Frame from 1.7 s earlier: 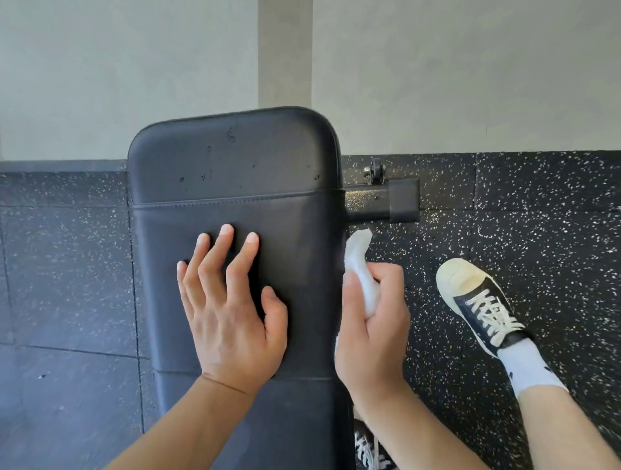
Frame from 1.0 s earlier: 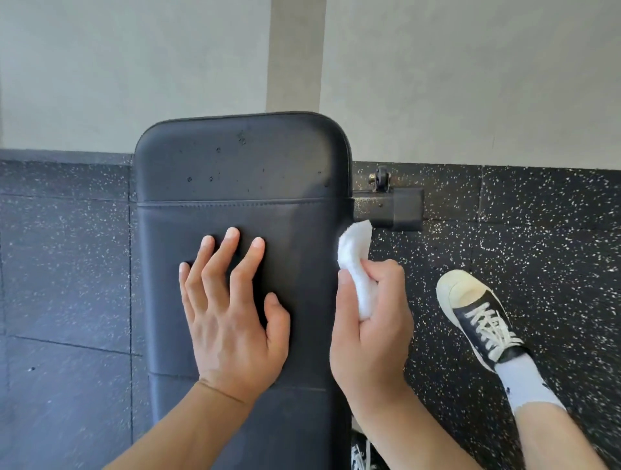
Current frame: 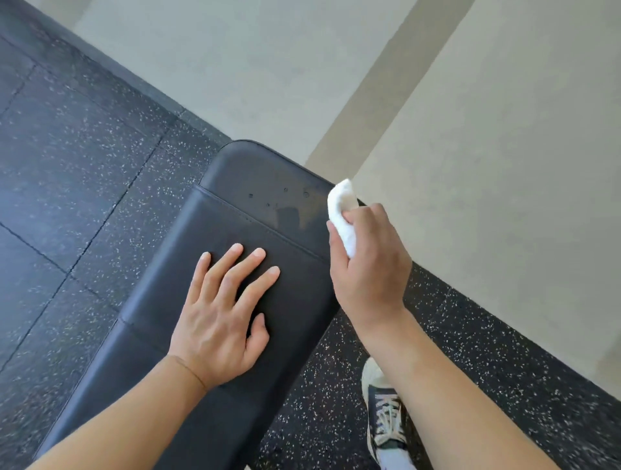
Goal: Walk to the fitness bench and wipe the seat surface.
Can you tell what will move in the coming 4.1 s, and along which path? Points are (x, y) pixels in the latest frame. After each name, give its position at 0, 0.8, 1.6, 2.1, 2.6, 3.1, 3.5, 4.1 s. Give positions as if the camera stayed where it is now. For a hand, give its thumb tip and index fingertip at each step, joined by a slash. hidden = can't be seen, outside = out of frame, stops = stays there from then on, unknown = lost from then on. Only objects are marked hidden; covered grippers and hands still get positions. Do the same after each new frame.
white cleaning cloth: (341, 214) (328, 235) (244, 206) (209, 128) (326, 202) (182, 164) (175, 176) (219, 167)
left hand: (257, 311)/(270, 265) (258, 310)/(272, 269) (202, 236)/(186, 211) (202, 235)/(185, 210) (201, 234)/(184, 211) (200, 237)/(186, 216) (206, 241)/(188, 215) (145, 286)/(148, 284)
right hand: (340, 223)/(354, 229) (335, 245)/(342, 239) (255, 208)/(245, 188) (212, 133)/(224, 131) (334, 208)/(335, 204) (180, 169)/(199, 168) (174, 180)/(186, 173) (165, 206)/(165, 204)

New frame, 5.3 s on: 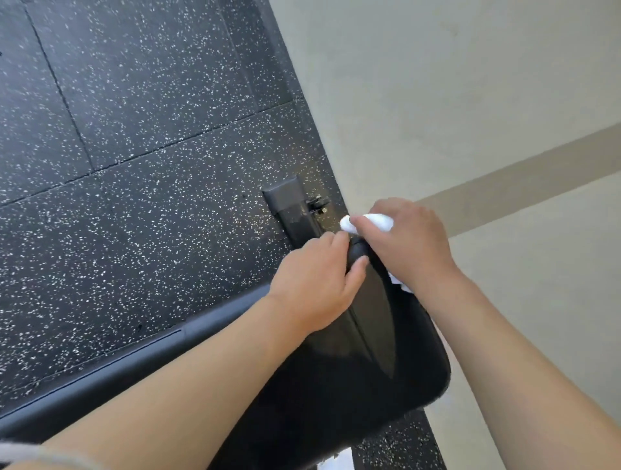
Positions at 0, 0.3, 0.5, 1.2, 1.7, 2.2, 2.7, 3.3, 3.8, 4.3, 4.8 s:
white cleaning cloth: (374, 222) (441, 301) (409, 239) (442, 298) (454, 324) (450, 313) (437, 346) (425, 402) (464, 352) (456, 342) (408, 344)
left hand: (363, 257)/(345, 254) (377, 253)/(360, 240) (379, 254)/(363, 241) (373, 253)/(361, 239) (371, 250)/(358, 238) (375, 252)/(351, 246) (376, 253)/(351, 249) (377, 255)/(350, 256) (375, 256)/(347, 264) (377, 254)/(352, 256) (378, 256)/(350, 253)
right hand: (353, 216)/(373, 235) (434, 295)/(433, 312) (401, 230)/(404, 252) (443, 287)/(438, 311) (456, 319)/(438, 328) (443, 303)/(444, 336) (441, 349)/(439, 354) (422, 411)/(426, 404) (463, 341)/(452, 362) (455, 331)/(440, 340) (406, 349)/(418, 332)

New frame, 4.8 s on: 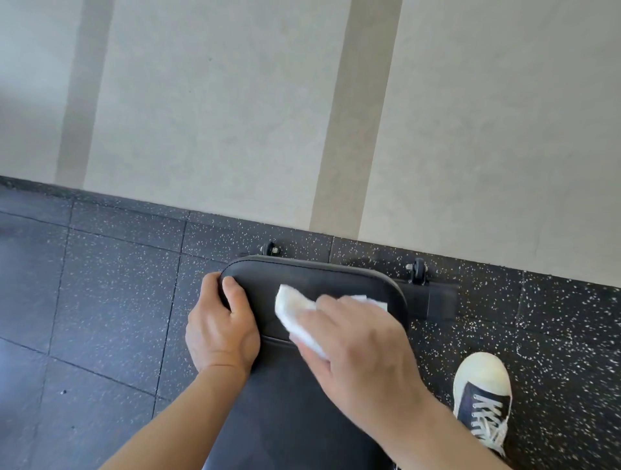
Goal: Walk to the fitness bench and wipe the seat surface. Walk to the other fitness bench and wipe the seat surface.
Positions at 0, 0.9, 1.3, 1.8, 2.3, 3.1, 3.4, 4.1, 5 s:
white cleaning cloth: (298, 317) (327, 345) (228, 364) (228, 364) (314, 467) outside hidden hidden hidden
left hand: (224, 283)/(228, 295) (224, 285)/(223, 275) (215, 433)/(208, 407) outside/(204, 451) outside/(204, 452) outside unknown
right hand: (304, 321)/(293, 300) (335, 352)/(338, 354) (233, 377)/(224, 343) (239, 367)/(232, 359) (325, 453)/(314, 457) outside unknown

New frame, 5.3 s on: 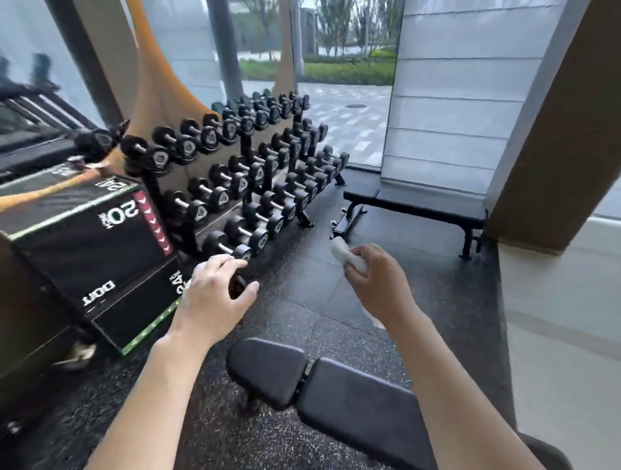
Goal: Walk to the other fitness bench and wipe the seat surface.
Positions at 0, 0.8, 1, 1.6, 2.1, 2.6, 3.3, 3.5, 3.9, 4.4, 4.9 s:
white cleaning cloth: (349, 256) (109, 288) (103, 285) (152, 228) (133, 199) (133, 183) (212, 158) (230, 152) (261, 149) (287, 132) (317, 132)
left hand: (254, 285)/(244, 266) outside outside (78, 241)/(74, 233) (74, 205)/(73, 197) (91, 181)/(96, 174) (173, 153)/(175, 147) (192, 147)/(194, 141) (228, 141)/(231, 136) (263, 128)/(268, 125) (296, 127)/(300, 124)
right hand: (348, 267)/(348, 260) (100, 294)/(113, 289) (95, 289)/(109, 286) (145, 222)/(156, 226) (126, 195)/(135, 197) (128, 181)/(136, 182) (209, 156)/(214, 158) (227, 149)/(232, 151) (258, 146)/(263, 149) (285, 129)/(289, 133) (315, 128)/(319, 132)

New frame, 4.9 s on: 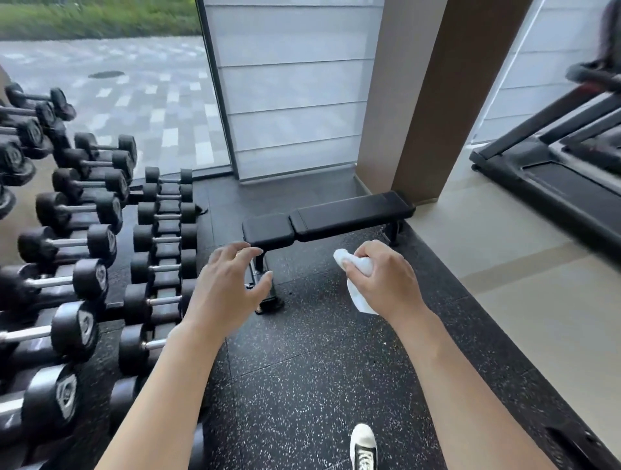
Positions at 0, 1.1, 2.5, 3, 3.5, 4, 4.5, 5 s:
white cleaning cloth: (356, 266) (330, 149) (268, 140) (257, 183) (240, 209) (247, 236) (245, 215) (254, 216)
left hand: (270, 270)/(259, 248) (282, 154)/(273, 146) (236, 145)/(232, 140) (238, 190)/(235, 189) (249, 233)/(242, 229) (248, 237)/(244, 234) (250, 235)/(243, 230) (249, 225)/(244, 221)
right hand: (346, 258)/(358, 261) (323, 144)/(331, 147) (265, 136)/(267, 139) (256, 180)/(257, 182) (241, 210)/(243, 209) (250, 237)/(247, 234) (246, 216)/(248, 217) (255, 217)/(257, 217)

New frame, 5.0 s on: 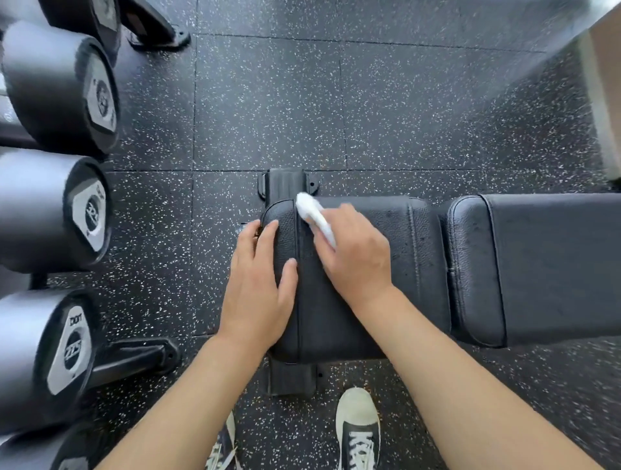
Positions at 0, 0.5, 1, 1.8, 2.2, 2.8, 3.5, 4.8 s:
white cleaning cloth: (316, 217) (373, 192) (414, 223) (370, 328) (353, 197) (342, 178) (409, 302) (405, 192)
left hand: (288, 261)/(270, 225) (287, 259)/(274, 220) (288, 261)/(273, 221) (288, 261)/(273, 221) (289, 260)/(273, 221) (288, 261)/(272, 222) (336, 276)/(344, 240) (343, 277)/(341, 237)
right hand: (320, 224)/(326, 222) (371, 198)/(380, 209) (416, 228)/(416, 224) (382, 332)/(374, 311) (358, 211)/(366, 211) (345, 188)/(354, 191) (415, 312)/(408, 298) (401, 191)/(412, 197)

